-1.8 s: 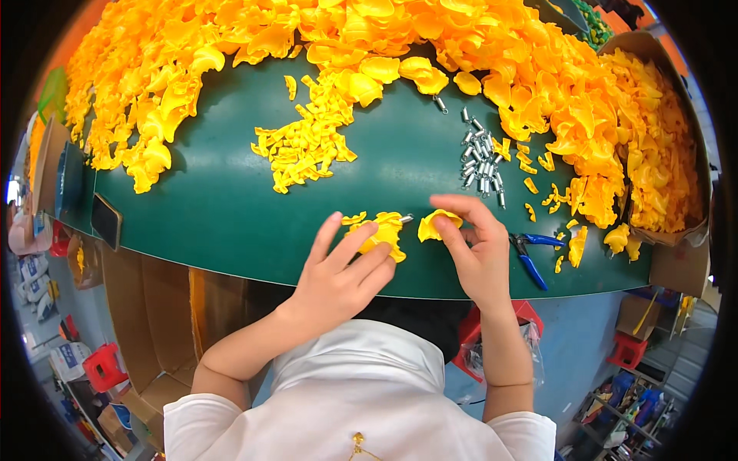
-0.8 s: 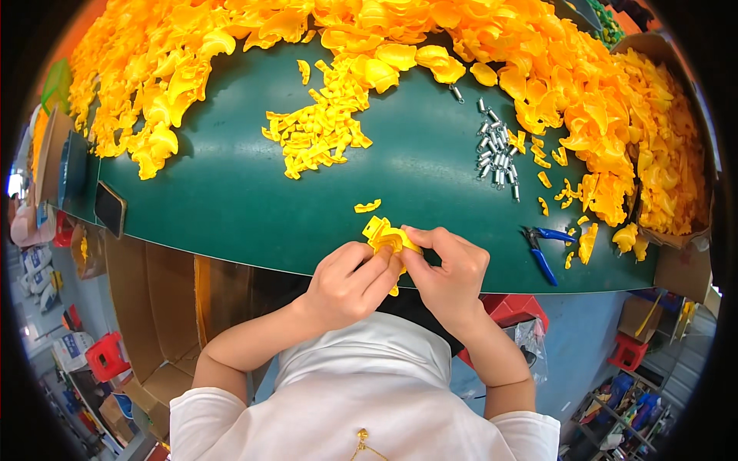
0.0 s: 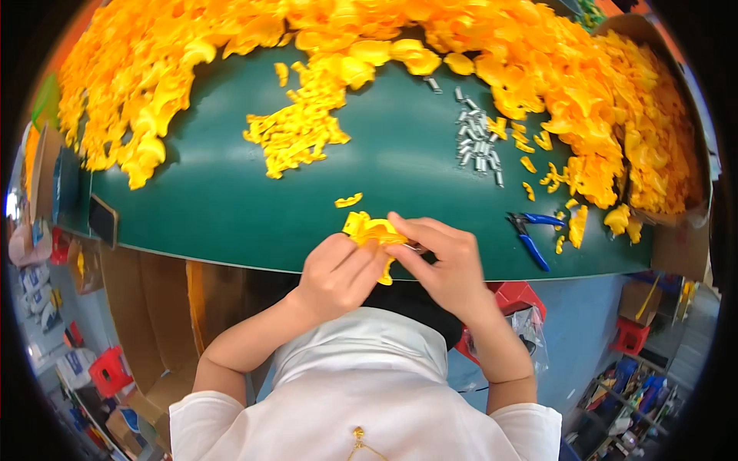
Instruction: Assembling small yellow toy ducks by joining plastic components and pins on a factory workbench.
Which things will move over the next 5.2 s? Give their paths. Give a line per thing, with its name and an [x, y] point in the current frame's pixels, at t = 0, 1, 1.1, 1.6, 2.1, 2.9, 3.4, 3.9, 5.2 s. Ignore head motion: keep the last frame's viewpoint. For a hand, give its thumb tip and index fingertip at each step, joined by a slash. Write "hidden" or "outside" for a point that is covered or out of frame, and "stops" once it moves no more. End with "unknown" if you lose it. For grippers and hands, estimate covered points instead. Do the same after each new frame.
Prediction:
yellow duck body shell: [371, 237] [332, 244] [333, 252] [358, 246] [351, 247] [386, 292] [386, 247] [379, 241] [393, 250]
yellow curved wing piece: [381, 233] [341, 242] [341, 248] hidden hidden hidden hidden hidden hidden
small yellow plastic clip: [348, 201] [415, 227] [417, 230] [391, 241] [360, 222] hidden hidden hidden hidden
yellow duck cover shell: hidden hidden hidden hidden hidden hidden [482, 209] [414, 246] [407, 258]
left hand: [375, 266]/[381, 254] [331, 309]/[335, 255] [327, 313]/[336, 261] [344, 278]/[362, 276] [336, 272]/[365, 262] [375, 263]/[421, 277] [372, 228]/[399, 205] [369, 231]/[383, 199] [374, 224]/[388, 212]
right hand: [393, 252]/[388, 224] [422, 235]/[421, 224] [425, 237]/[424, 226] [400, 253]/[401, 240] [375, 240]/[367, 225] [536, 156]/[531, 139] [466, 230]/[478, 185] [400, 284]/[414, 219] [391, 283]/[419, 227]

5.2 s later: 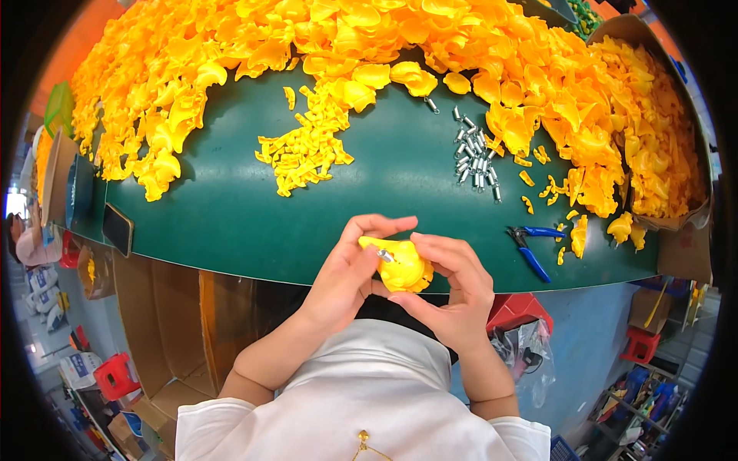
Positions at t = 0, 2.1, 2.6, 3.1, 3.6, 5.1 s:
yellow duck body shell: [398, 264] [243, 285] [186, 311] hidden hidden hidden
yellow duck body shell: hidden hidden hidden [216, 127] [384, 239] [402, 254]
small yellow plastic clip: hidden hidden hidden [351, 161] [441, 221] hidden
left hand: [377, 238]/[392, 227] [182, 237]/[209, 268] [152, 250]/[149, 256] [227, 145]/[216, 140] [374, 261]/[386, 243] [384, 278]/[398, 267]
right hand: [394, 294]/[420, 241] [302, 312]/[298, 279] [374, 173]/[373, 152] [365, 170]/[371, 160] [436, 227]/[434, 220] [451, 249]/[451, 236]

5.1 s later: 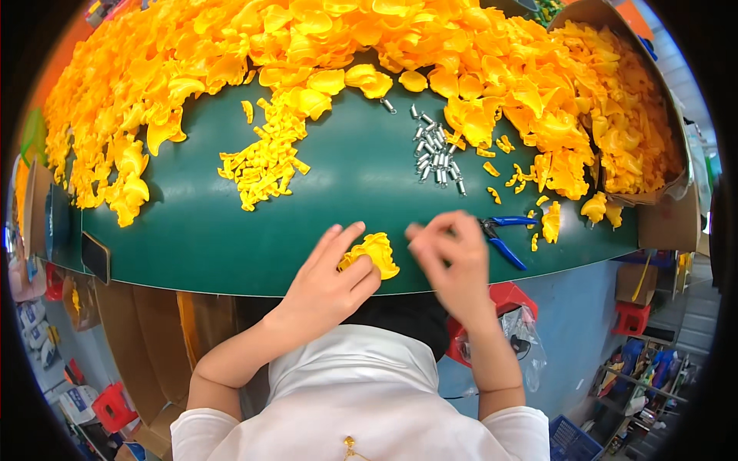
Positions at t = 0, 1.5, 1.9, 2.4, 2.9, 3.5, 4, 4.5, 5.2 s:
yellow duck body shell: [371, 256] [363, 241] stops
small metal spring pin: [415, 234] [391, 258] [390, 258] [393, 258] [395, 258] [396, 258] hidden hidden hidden
yellow curved wing piece: [376, 85] [376, 85] [376, 85] [374, 89] [367, 136] [358, 169] stops
yellow curved wing piece: hidden hidden hidden hidden hidden [408, 112] [374, 232] stops
left hand: [356, 282]/[369, 269] [359, 272]/[370, 254] [359, 272]/[379, 252] [358, 272]/[370, 252] stops
right hand: [421, 247]/[419, 233] [394, 267]/[395, 259] [415, 175]/[410, 167] [390, 91]/[386, 64] [383, 127]/[393, 121] [421, 119]/[424, 111] [386, 230]/[391, 227] [382, 240]/[384, 235] [385, 253]/[378, 232]

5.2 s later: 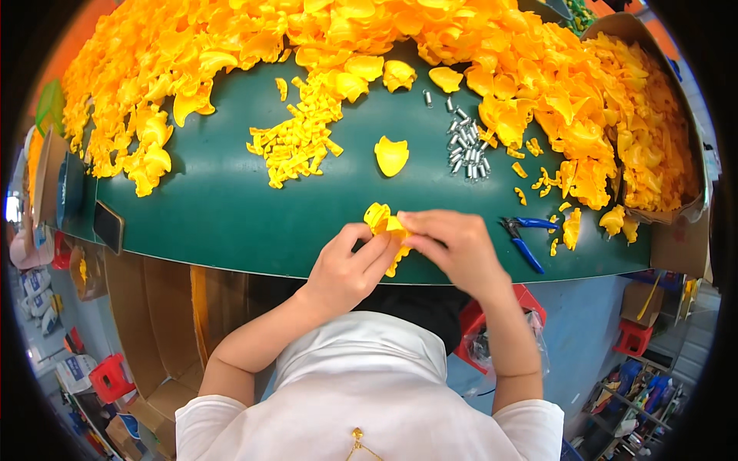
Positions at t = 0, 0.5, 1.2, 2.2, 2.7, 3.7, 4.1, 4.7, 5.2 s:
yellow duck body shell: [387, 232] [412, 297] [393, 232] [393, 243] [386, 237] [413, 261] [428, 255] [615, 258] [615, 226]
small metal spring pin: hidden hidden [368, 206] [381, 254] [340, 217] [376, 247] [376, 259] hidden hidden
yellow curved wing piece: [394, 226] [404, 301] hidden hidden hidden hidden hidden hidden hidden
yellow duck cover shell: hidden hidden [443, 236] [402, 251] [386, 241] hidden hidden hidden hidden
left hand: [380, 258]/[391, 245] [376, 252]/[415, 271] [357, 238]/[385, 199] [385, 273]/[382, 199] [347, 229]/[364, 202] [341, 245]/[372, 230] [366, 183]/[390, 220] [311, 169]/[343, 209] [271, 126]/[269, 113]
right hand: [407, 244]/[402, 222] [434, 264]/[423, 242] [433, 257]/[447, 206] [391, 268]/[401, 219] [378, 273]/[405, 220] [363, 278]/[409, 230] [373, 260]/[413, 245] [606, 240]/[615, 246] [572, 190]/[578, 183]

